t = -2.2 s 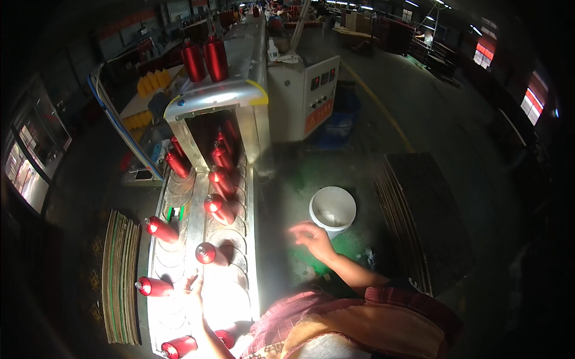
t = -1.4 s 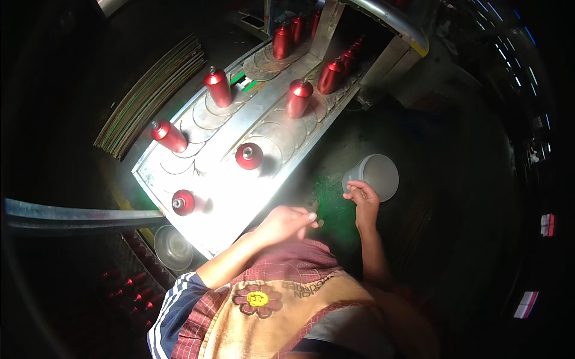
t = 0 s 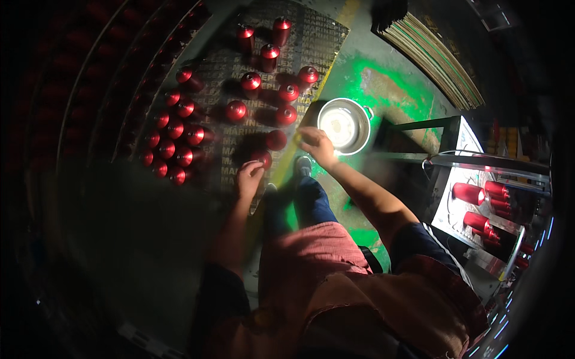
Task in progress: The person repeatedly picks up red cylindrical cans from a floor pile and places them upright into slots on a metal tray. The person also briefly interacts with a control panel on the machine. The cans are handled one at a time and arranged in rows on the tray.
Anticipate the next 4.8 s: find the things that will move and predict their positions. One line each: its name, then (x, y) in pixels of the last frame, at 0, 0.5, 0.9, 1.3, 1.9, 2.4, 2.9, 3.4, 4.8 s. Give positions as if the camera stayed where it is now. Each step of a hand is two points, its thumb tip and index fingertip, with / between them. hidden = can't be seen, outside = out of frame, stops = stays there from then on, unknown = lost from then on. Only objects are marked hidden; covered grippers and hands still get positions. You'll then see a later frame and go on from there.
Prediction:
red metal can: (276, 140) (273, 144) (273, 150) (256, 154) (343, 205) (409, 248) (423, 254) (444, 209) hidden
red metal can: (261, 160) (253, 165) (246, 171) (236, 177) hidden hidden (417, 269) (439, 216) (503, 200)
red metal can: (288, 93) (288, 93) (286, 101) (314, 129) (390, 254) (387, 289) (388, 295) (459, 254) hidden
red metal can: (286, 115) (280, 118) (297, 123) (325, 179) (364, 270) (363, 299) (366, 305) (441, 266) hidden
left hand: (263, 169)/(261, 164) (273, 134)/(272, 129) (283, 130)/(280, 125) (284, 161)/(285, 152) (394, 277)/(400, 267) (436, 307)/(438, 305) (446, 304)/(450, 303) (481, 238)/(482, 233) (526, 209)/(527, 205)
right hand: (301, 143)/(300, 130) (276, 90)/(278, 81) (289, 85)/(291, 79) (361, 141)/(361, 130) (419, 303)/(423, 297) (408, 326)/(412, 321) (414, 324)/(416, 320) (481, 267)/(481, 266) (513, 198)/(514, 197)

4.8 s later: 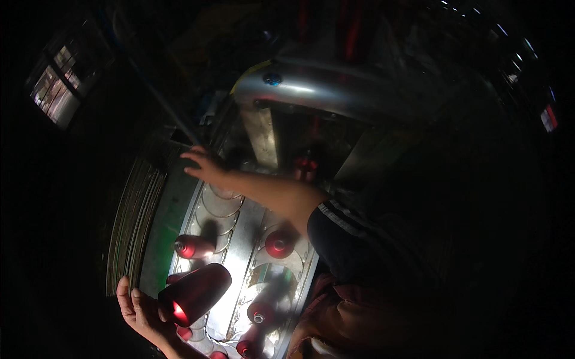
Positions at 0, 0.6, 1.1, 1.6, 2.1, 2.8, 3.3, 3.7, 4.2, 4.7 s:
left hand: (137, 301)/(129, 287) (147, 222)/(141, 218) (371, 297)/(361, 294) (425, 246)/(424, 246) (482, 102)/(479, 95) (466, 88)/(467, 80) stops
right hand: (186, 178)/(183, 168) (422, 268)/(420, 265) (407, 285)/(407, 284) (463, 212)/(461, 212) (468, 121)/(463, 118) (454, 103)/(451, 103) stops

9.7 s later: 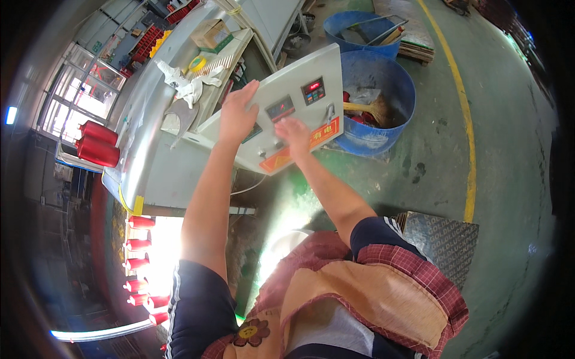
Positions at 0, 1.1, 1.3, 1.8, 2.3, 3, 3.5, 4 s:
left hand: (254, 107)/(256, 83) (254, 105)/(256, 83) (254, 105)/(257, 83) (255, 106)/(257, 82) (256, 108)/(258, 84) (255, 106)/(257, 83) (237, 109)/(242, 88) (253, 239)/(256, 233)
right hand: (284, 119)/(284, 120) (287, 114)/(286, 115) (287, 115)/(287, 116) (288, 116)/(287, 116) (288, 118)/(287, 118) (279, 120)/(281, 120) (267, 136)/(270, 133) (276, 167)/(276, 168)

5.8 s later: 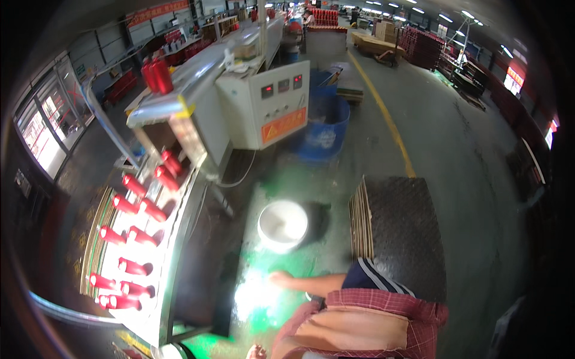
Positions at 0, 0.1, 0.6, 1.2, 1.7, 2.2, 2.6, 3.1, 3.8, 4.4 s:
left hand: (256, 342)/(258, 344) outside outside outside outside outside unknown
right hand: (268, 280)/(268, 282) (253, 295)/(256, 296) outside outside outside outside outside unknown

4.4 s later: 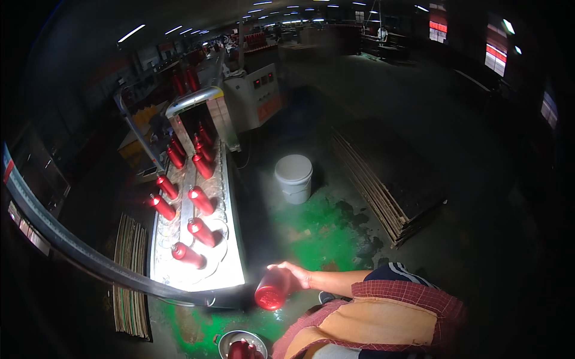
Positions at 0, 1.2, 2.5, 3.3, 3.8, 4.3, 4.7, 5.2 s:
red metal can: (241, 350) (226, 255) (196, 230) (204, 190) (211, 181) (211, 181) hidden hidden
red metal can: (274, 288) (252, 157) hidden hidden hidden hidden hidden hidden
left hand: (244, 339)/(244, 334) (215, 218)/(232, 213) (198, 223)/(190, 218) (211, 187)/(205, 179) (280, 274)/(280, 273) (349, 341)/(345, 339) outside outside
right hand: (278, 266)/(267, 269) (257, 142)/(254, 134) (179, 187)/(174, 185) (286, 188)/(283, 186) (284, 252)/(279, 255) (318, 337)/(314, 340) outside outside

